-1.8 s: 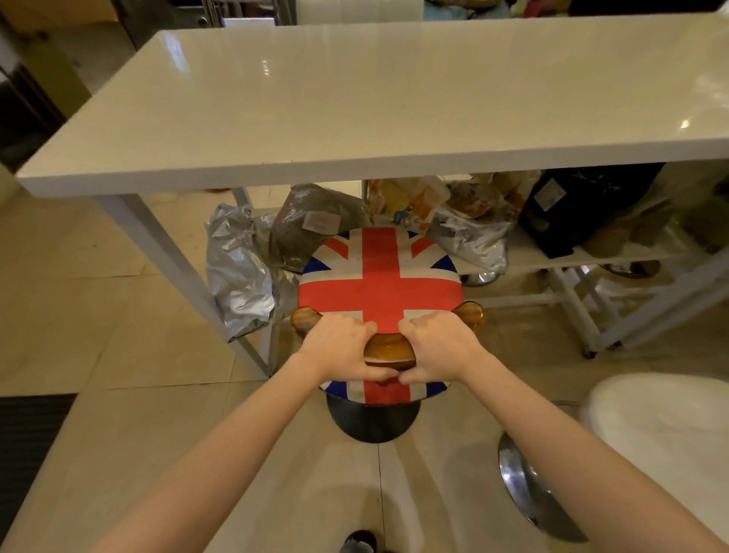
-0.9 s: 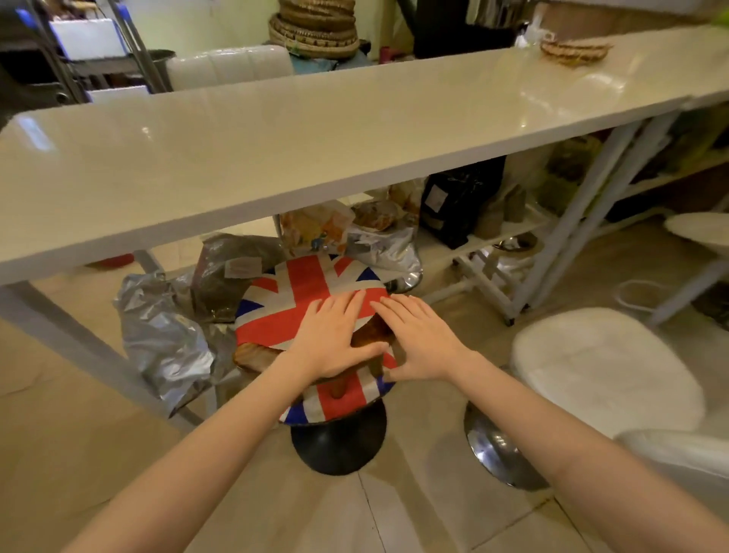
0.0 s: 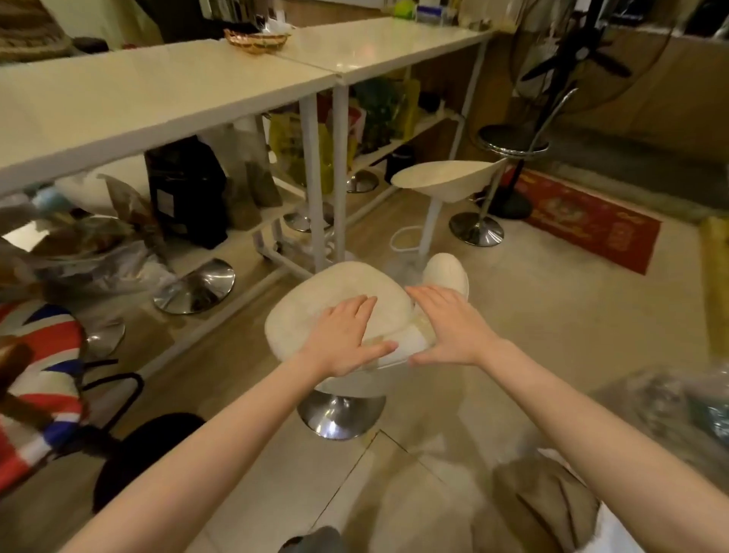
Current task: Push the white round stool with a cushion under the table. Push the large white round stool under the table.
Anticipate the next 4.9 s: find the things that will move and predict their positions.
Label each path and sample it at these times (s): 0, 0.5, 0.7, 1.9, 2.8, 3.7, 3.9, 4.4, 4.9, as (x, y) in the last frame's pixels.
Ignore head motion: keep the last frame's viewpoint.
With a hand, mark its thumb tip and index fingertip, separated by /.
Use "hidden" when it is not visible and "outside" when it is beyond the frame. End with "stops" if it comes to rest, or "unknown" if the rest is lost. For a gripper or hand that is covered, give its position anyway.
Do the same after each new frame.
white cushioned stool: (353, 325) (353, 325) (355, 322) (335, 316) (281, 284) (266, 278) (266, 278) (264, 277) (257, 281)
left hand: (395, 341)/(373, 291) (440, 338)/(412, 293) (436, 341)/(404, 304) (414, 325)/(386, 299) (323, 277)/(307, 258) (298, 265)/(284, 243) (301, 263)/(287, 242) (304, 264)/(286, 245) (392, 184)/(369, 162)
right hand: (407, 358)/(406, 283) (442, 339)/(425, 277) (444, 337)/(415, 285) (426, 299)/(403, 290) (346, 254)/(324, 247) (323, 243)/(300, 234) (324, 240)/(302, 232) (324, 242)/(292, 223) (398, 196)/(381, 155)

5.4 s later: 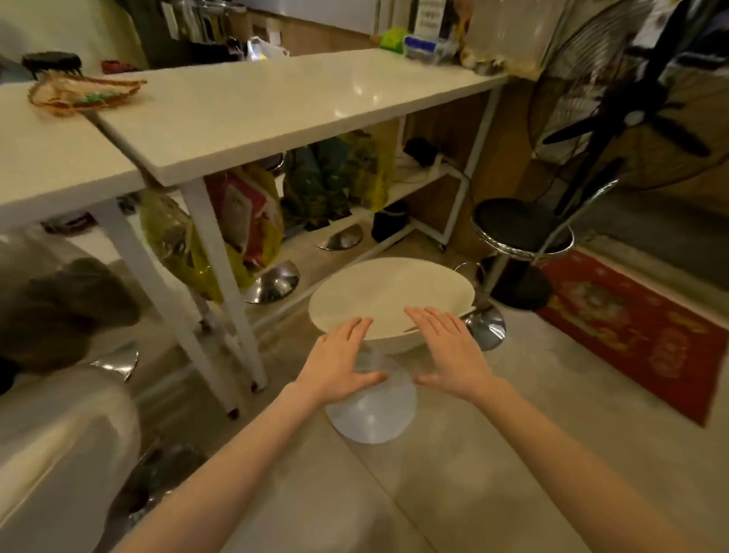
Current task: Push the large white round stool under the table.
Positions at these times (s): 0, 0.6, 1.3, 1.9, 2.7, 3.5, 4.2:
large white plastic stool: (391, 299) (391, 299) (390, 307) (383, 294) (350, 260) (347, 251) (352, 247)
left hand: (388, 370)/(369, 313) (474, 327)/(455, 296) (456, 321)/(445, 320) (433, 310)/(428, 313) (387, 273)/(381, 279) (390, 260)/(385, 267) (390, 259)/(385, 267)
right hand: (408, 377)/(407, 303) (494, 316)/(486, 268) (461, 316)/(447, 313) (442, 300)/(432, 303) (398, 269)/(390, 272) (394, 259)/(387, 260) (395, 257)/(388, 259)

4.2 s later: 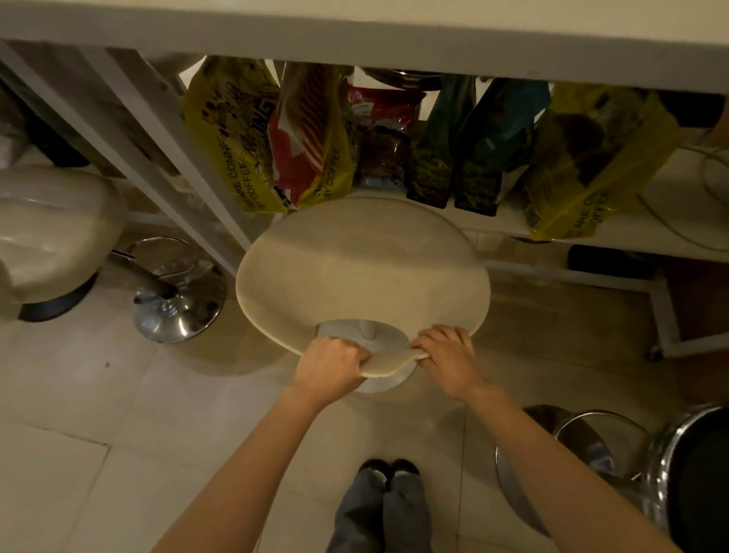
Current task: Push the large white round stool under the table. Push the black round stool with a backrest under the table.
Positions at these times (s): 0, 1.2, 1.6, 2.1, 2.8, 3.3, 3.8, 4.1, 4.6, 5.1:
large white plastic stool: (363, 283) (495, 356) stops
black stool with chrome backrest: (695, 485) (695, 485) (695, 485) (695, 485) (706, 492) (701, 479) (672, 407) (659, 363) (634, 313) (633, 302)
left hand: (365, 358)/(355, 359) outside unknown
right hand: (413, 351)/(407, 341) outside unknown

